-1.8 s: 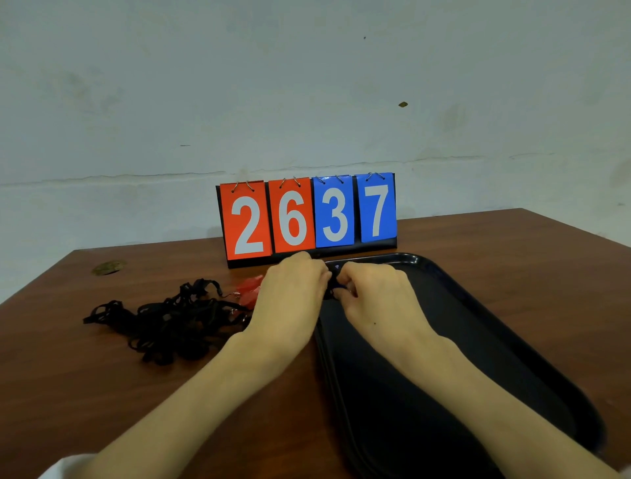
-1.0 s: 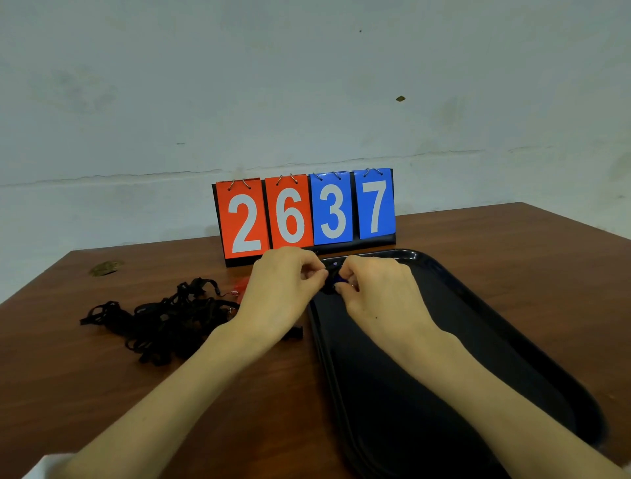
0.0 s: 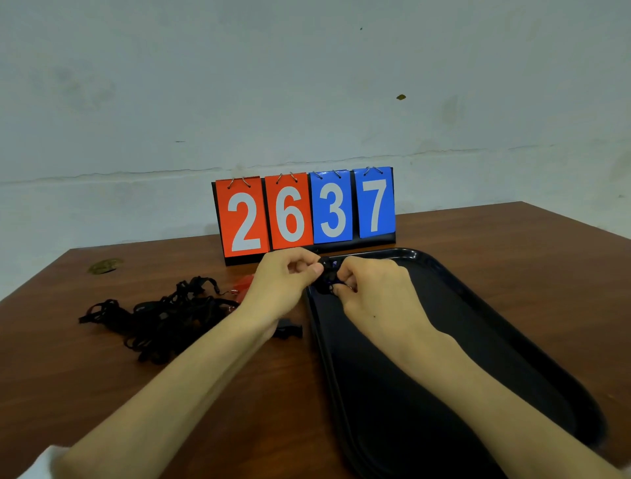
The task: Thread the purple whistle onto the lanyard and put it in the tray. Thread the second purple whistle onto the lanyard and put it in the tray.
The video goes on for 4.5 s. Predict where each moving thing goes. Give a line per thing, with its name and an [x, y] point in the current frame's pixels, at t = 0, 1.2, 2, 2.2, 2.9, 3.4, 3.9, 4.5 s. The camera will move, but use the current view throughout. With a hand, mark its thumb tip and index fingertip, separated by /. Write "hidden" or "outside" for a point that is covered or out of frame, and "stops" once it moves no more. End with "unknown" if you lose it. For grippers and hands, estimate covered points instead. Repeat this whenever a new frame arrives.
purple whistle with black lanyard: [326, 277] [324, 282] [381, 235] [383, 259] [381, 268] [377, 266] [377, 266] hidden
purple whistle with black lanyard: hidden hidden [279, 297] [279, 297] [279, 297] [276, 296] [280, 251] [369, 198]
left hand: [320, 262]/[326, 261] [318, 273]/[322, 279] [283, 245]/[289, 243] [291, 284]/[293, 279] [254, 288]/[279, 289] [272, 290]/[268, 288] [278, 254]/[275, 248] [226, 266]/[236, 260]
right hand: [332, 283]/[336, 277] [327, 291]/[328, 286] [393, 243]/[391, 245] [392, 264]/[392, 271] [397, 256]/[408, 271] [283, 286]/[278, 285] [263, 254]/[268, 263] [360, 211]/[365, 225]

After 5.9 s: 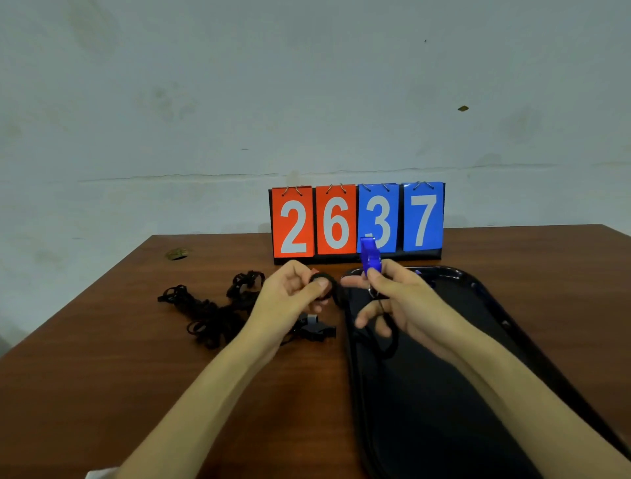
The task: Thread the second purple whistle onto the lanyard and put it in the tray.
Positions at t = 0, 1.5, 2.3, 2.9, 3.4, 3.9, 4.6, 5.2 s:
purple whistle with black lanyard: [371, 257] [381, 265] [362, 260] [378, 269] [342, 320] [337, 300] [399, 250] [349, 309]
left hand: [322, 281]/[315, 285] [361, 284]/[358, 285] [366, 271]/[365, 288] [369, 291]/[362, 296] [366, 305]/[355, 302] [351, 287]/[343, 305] [370, 279]/[368, 290] [361, 272]/[352, 278]
right hand: [364, 268]/[353, 271] [387, 276]/[384, 264] [370, 276]/[368, 262] [386, 277]/[386, 264] [351, 319]/[348, 310] [353, 309]/[346, 302] [406, 264]/[408, 257] [365, 311]/[355, 304]

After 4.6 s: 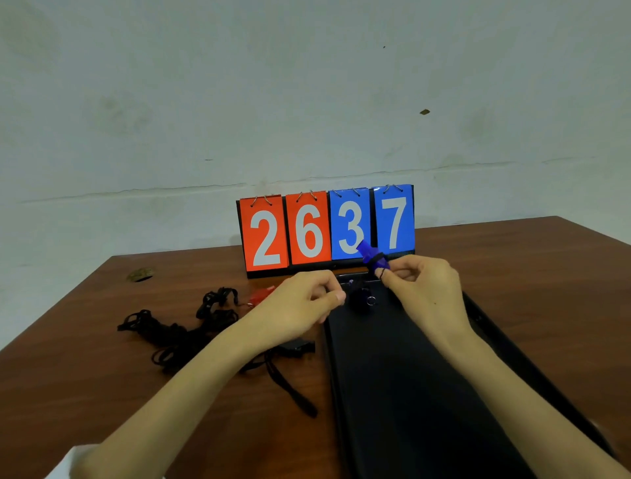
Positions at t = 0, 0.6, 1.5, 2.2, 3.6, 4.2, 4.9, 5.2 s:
purple whistle with black lanyard: [373, 257] [327, 323] [368, 256] [333, 315] [353, 292] [319, 328] [351, 259] [351, 261]
left hand: [345, 289]/[344, 301] [336, 282]/[327, 290] [341, 288]/[336, 306] [342, 284]/[327, 301] [329, 310]/[349, 294] [334, 296]/[337, 300] [333, 267]/[338, 254] [332, 263]/[338, 252]
right hand: [381, 270]/[382, 262] [343, 322]/[333, 316] [380, 271]/[380, 264] [348, 320]/[342, 315] [366, 297]/[366, 297] [336, 328]/[331, 323] [355, 284]/[348, 277] [359, 286]/[338, 279]

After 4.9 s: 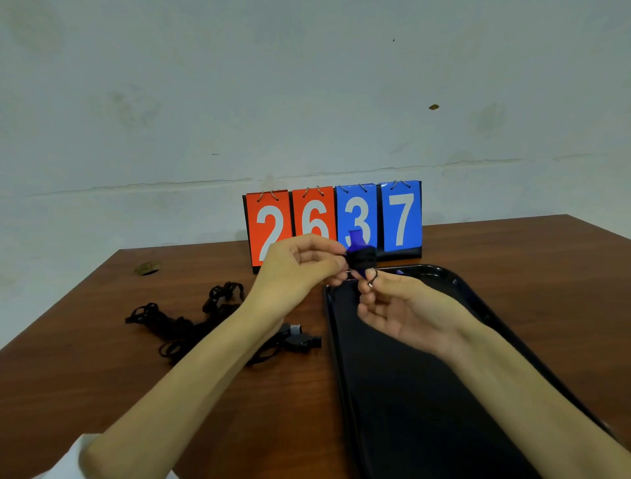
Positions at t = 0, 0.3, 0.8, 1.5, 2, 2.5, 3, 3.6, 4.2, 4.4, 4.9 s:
purple whistle with black lanyard: [360, 255] [360, 257] [357, 267] [359, 275] [355, 286] [361, 284] [353, 290] [356, 289] [355, 288] stops
left hand: [341, 262]/[346, 250] [340, 258]/[346, 247] [345, 268]/[346, 255] [346, 272]/[348, 266] [341, 286]/[341, 281] [346, 291]/[352, 278] [339, 278]/[349, 283] [346, 282]/[355, 274] [342, 281]/[348, 282] [341, 272]/[350, 285] [344, 291]/[345, 294]
right hand: [363, 279]/[357, 272] [368, 281]/[346, 275] [356, 291]/[345, 287] [355, 300]/[343, 296] [348, 310]/[341, 306] [354, 307]/[341, 308] [347, 314]/[338, 313] [350, 312]/[339, 312] [350, 311]/[341, 310] [350, 309]/[344, 307] [347, 312]/[339, 315]

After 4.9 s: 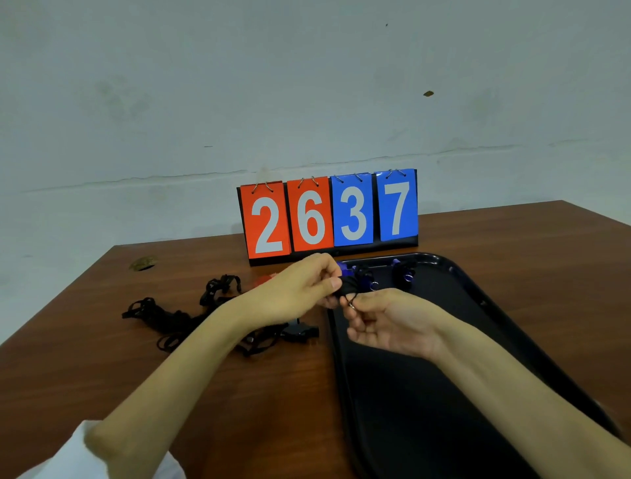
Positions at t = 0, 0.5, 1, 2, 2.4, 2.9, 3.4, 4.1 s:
purple whistle with black lanyard: [347, 281] [349, 279] [350, 279] [345, 285] [375, 247] [435, 255] [429, 268] [424, 269]
left hand: [340, 280]/[341, 283] [340, 285]/[340, 245] [333, 287]/[353, 252] [332, 299]/[322, 251] [350, 261]/[357, 218] [421, 277]/[406, 247] [400, 281]/[388, 258] [403, 280]/[396, 256]
right hand: [344, 301]/[335, 303] [348, 301]/[335, 304] [349, 303]/[337, 306] [349, 305]/[340, 313] [381, 271]/[369, 275] [441, 264]/[444, 267] [433, 271]/[442, 280] [421, 272]/[417, 252]

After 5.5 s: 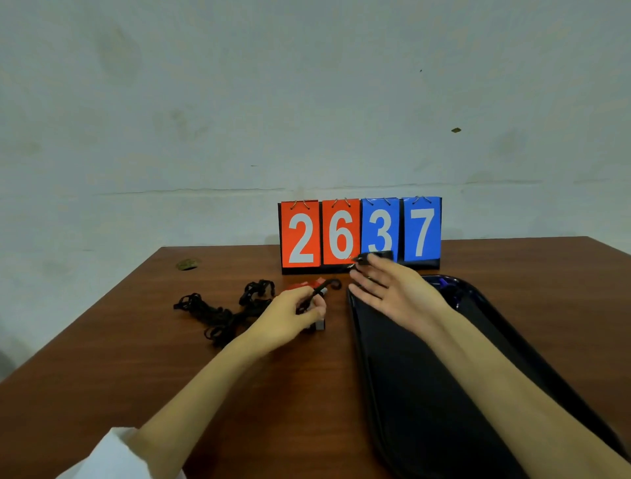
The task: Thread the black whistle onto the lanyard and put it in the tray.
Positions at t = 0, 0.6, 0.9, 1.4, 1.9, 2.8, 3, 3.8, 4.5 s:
black whistle with black lanyard: [373, 258] [419, 245] [431, 242] [386, 198] [395, 250] [416, 237] [385, 269] [382, 259] [383, 284]
left hand: [324, 304]/[328, 306] [301, 301]/[300, 305] [270, 273]/[276, 280] [404, 300]/[404, 263] [325, 303]/[324, 294] [384, 279]/[381, 292] [380, 290]/[376, 291] [379, 288]/[385, 298] [385, 284]/[375, 291]
right hand: [365, 258]/[359, 254] [414, 237]/[403, 252] [428, 242]/[427, 248] [382, 195]/[366, 210] [390, 259]/[383, 265] [415, 254]/[410, 245] [390, 282]/[389, 271] [392, 277]/[386, 269] [385, 293]/[382, 281]

